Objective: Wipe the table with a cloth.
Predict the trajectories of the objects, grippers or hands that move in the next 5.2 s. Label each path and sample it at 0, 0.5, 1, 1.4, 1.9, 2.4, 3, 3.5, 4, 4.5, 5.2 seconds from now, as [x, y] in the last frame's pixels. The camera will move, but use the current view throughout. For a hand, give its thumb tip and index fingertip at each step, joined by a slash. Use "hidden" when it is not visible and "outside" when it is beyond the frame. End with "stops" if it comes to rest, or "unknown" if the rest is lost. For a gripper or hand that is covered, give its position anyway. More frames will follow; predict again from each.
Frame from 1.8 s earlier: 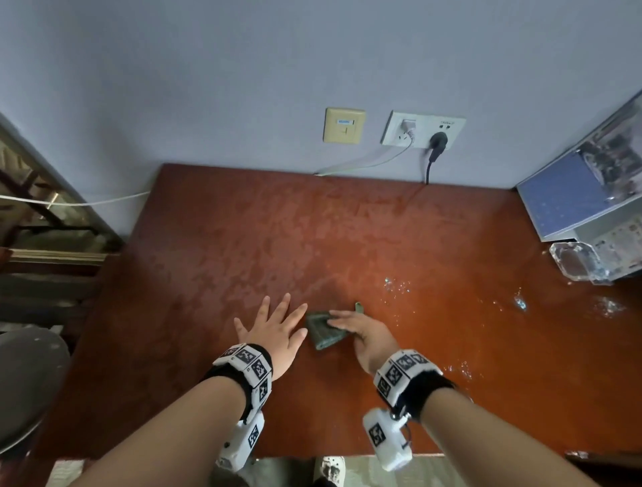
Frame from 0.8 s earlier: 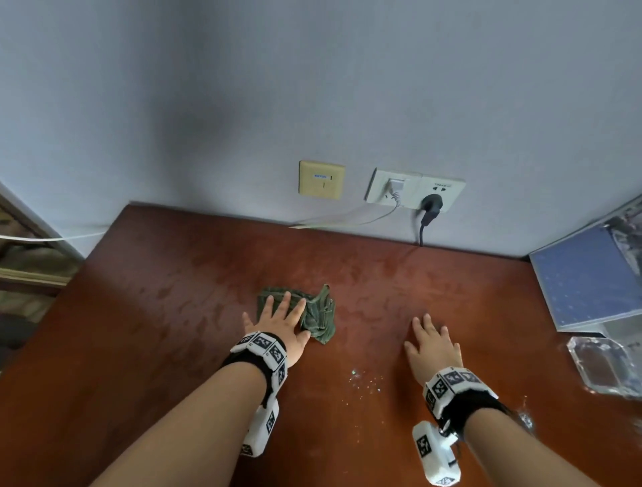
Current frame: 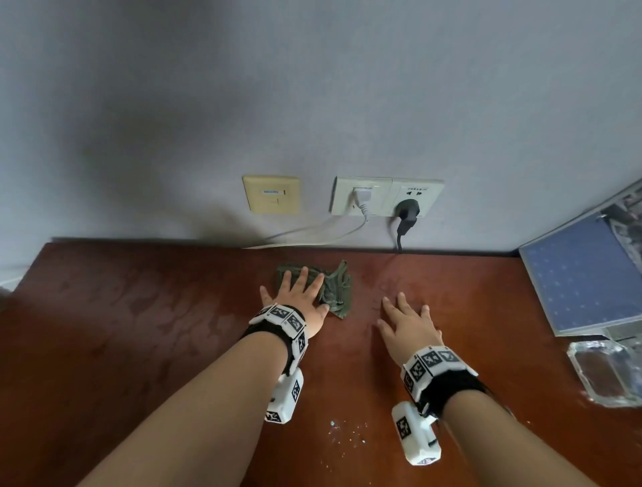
dark green cloth: [323, 287] [341, 286] [347, 319] [342, 301] [341, 334] [367, 374] [332, 398] [366, 472] [342, 433] outside outside
left hand: [325, 304]/[320, 274] [346, 315]/[344, 285] [337, 344]/[360, 326] [333, 322]/[356, 301] [314, 347]/[347, 332] [348, 399]/[381, 377] [306, 430]/[343, 391] outside/[378, 467] [294, 462]/[339, 403] outside outside
right hand: [379, 319]/[383, 296] [384, 323]/[383, 296] [404, 347]/[402, 310] [403, 349]/[401, 310] [403, 352]/[402, 311] [408, 379]/[407, 339] [424, 429]/[411, 387] [428, 472]/[414, 407] outside/[413, 434] outside/[414, 436] outside

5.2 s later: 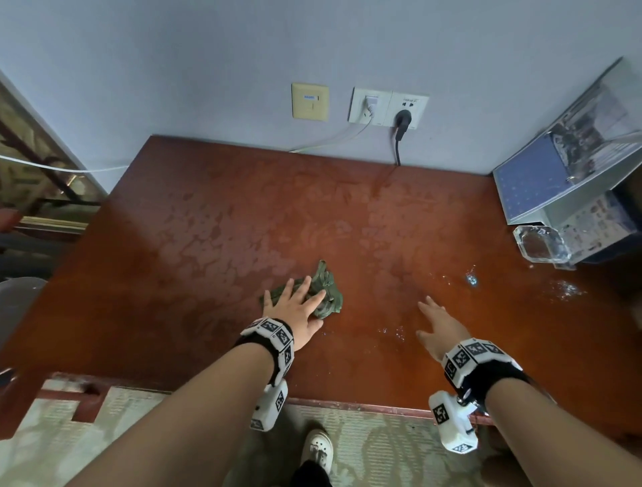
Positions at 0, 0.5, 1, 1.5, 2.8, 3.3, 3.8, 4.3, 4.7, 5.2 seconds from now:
dark green cloth: [318, 293] [332, 335] [295, 322] [334, 336] [339, 263] [363, 199] [356, 173] [383, 184] [386, 180] [383, 210]
left hand: [320, 316]/[323, 287] [306, 352]/[339, 334] [279, 351]/[295, 319] [348, 374]/[347, 341] [309, 284]/[323, 251] [345, 219]/[348, 196] [343, 208]/[339, 187] [359, 206]/[359, 183] [358, 209]/[360, 188] [357, 216]/[360, 200]
right hand: [418, 334]/[419, 299] [415, 351]/[419, 316] [411, 361]/[417, 321] [407, 357]/[411, 323] [366, 289]/[328, 265] [391, 220]/[360, 200] [378, 193]/[355, 174] [388, 199]/[370, 184] [386, 194]/[373, 180] [392, 215]/[372, 204]

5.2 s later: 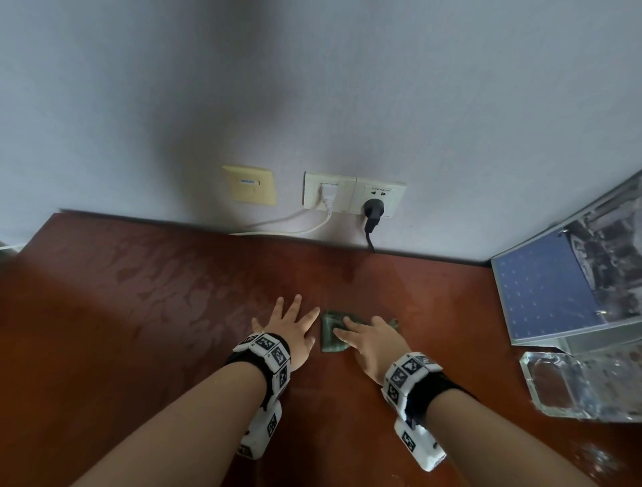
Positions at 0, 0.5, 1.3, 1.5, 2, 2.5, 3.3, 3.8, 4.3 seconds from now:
dark green cloth: [345, 330] [387, 295] [388, 330] [352, 350] [310, 476] [362, 381] [373, 476] outside outside
left hand: [311, 337]/[318, 308] [303, 343]/[309, 312] [290, 386]/[298, 348] [283, 401]/[290, 358] [273, 451]/[283, 400] outside/[260, 436] outside/[273, 484] outside outside
right hand: [357, 340]/[332, 320] [375, 313]/[380, 288] [384, 357]/[388, 318] [347, 374]/[345, 336] outside/[291, 465] [354, 417]/[358, 370] outside/[373, 469] outside outside

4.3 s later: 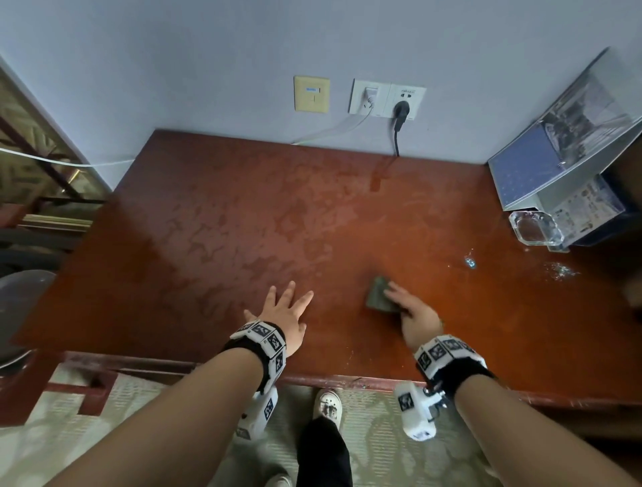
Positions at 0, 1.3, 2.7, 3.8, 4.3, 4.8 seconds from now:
dark green cloth: [384, 296] [444, 305] [449, 184] [450, 171] [411, 195] [444, 190]
left hand: [302, 324]/[312, 291] [395, 310]/[400, 281] [401, 211]/[403, 192] [401, 214]/[392, 188] [401, 214]/[385, 185] [400, 240]/[395, 201]
right hand: [407, 318]/[389, 287] [450, 329]/[437, 297] [437, 195]/[445, 181] [453, 184]/[450, 166] [419, 203]/[398, 188] [456, 198]/[441, 186]

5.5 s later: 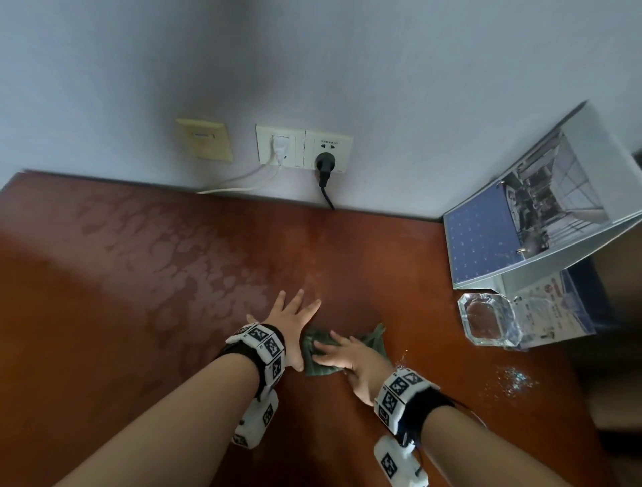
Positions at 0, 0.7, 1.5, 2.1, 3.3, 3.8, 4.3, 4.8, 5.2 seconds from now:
dark green cloth: [333, 351] [345, 314] [324, 418] [323, 390] outside outside [339, 458] [363, 327] [392, 253]
left hand: [296, 373]/[318, 304] [296, 398]/[297, 319] [257, 435]/[286, 364] [277, 465]/[269, 383] outside/[242, 448] outside/[245, 448] [280, 456]/[297, 405] [341, 343]/[342, 308] [372, 309]/[369, 273]
right hand: [345, 365]/[312, 347] [340, 338]/[328, 301] [349, 422]/[318, 404] [320, 417]/[305, 378] outside/[350, 484] outside [333, 486]/[316, 441] [368, 368]/[324, 340] [414, 279]/[385, 247]

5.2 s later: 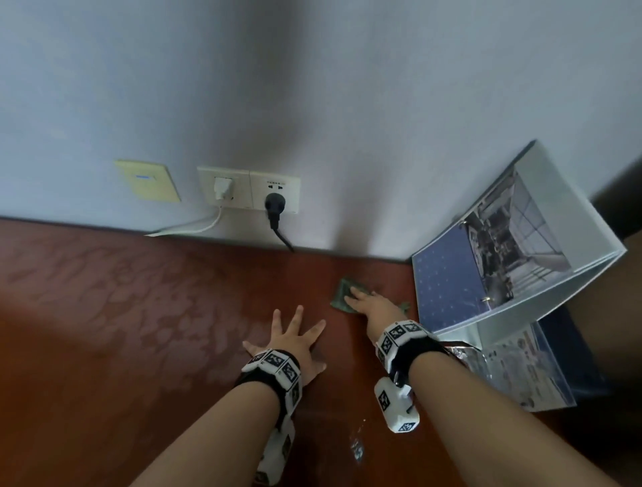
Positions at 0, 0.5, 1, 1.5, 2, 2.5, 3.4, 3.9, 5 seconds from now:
dark green cloth: [354, 298] [378, 267] [354, 311] [381, 280] [351, 372] [351, 369] [320, 456] [362, 419] [329, 440]
left hand: [327, 366]/[327, 322] [332, 365]/[329, 319] [331, 366]/[330, 319] [338, 365]/[337, 317] [315, 368]/[317, 313] [304, 409]/[308, 349] [275, 446]/[291, 402] outside/[255, 453] outside
right hand: [377, 328]/[347, 291] [377, 287]/[371, 261] [373, 316]/[348, 303] [364, 307]/[376, 271] [374, 366]/[347, 358] [369, 391]/[338, 364] outside/[308, 440] [370, 448]/[356, 403] [316, 470]/[326, 422]

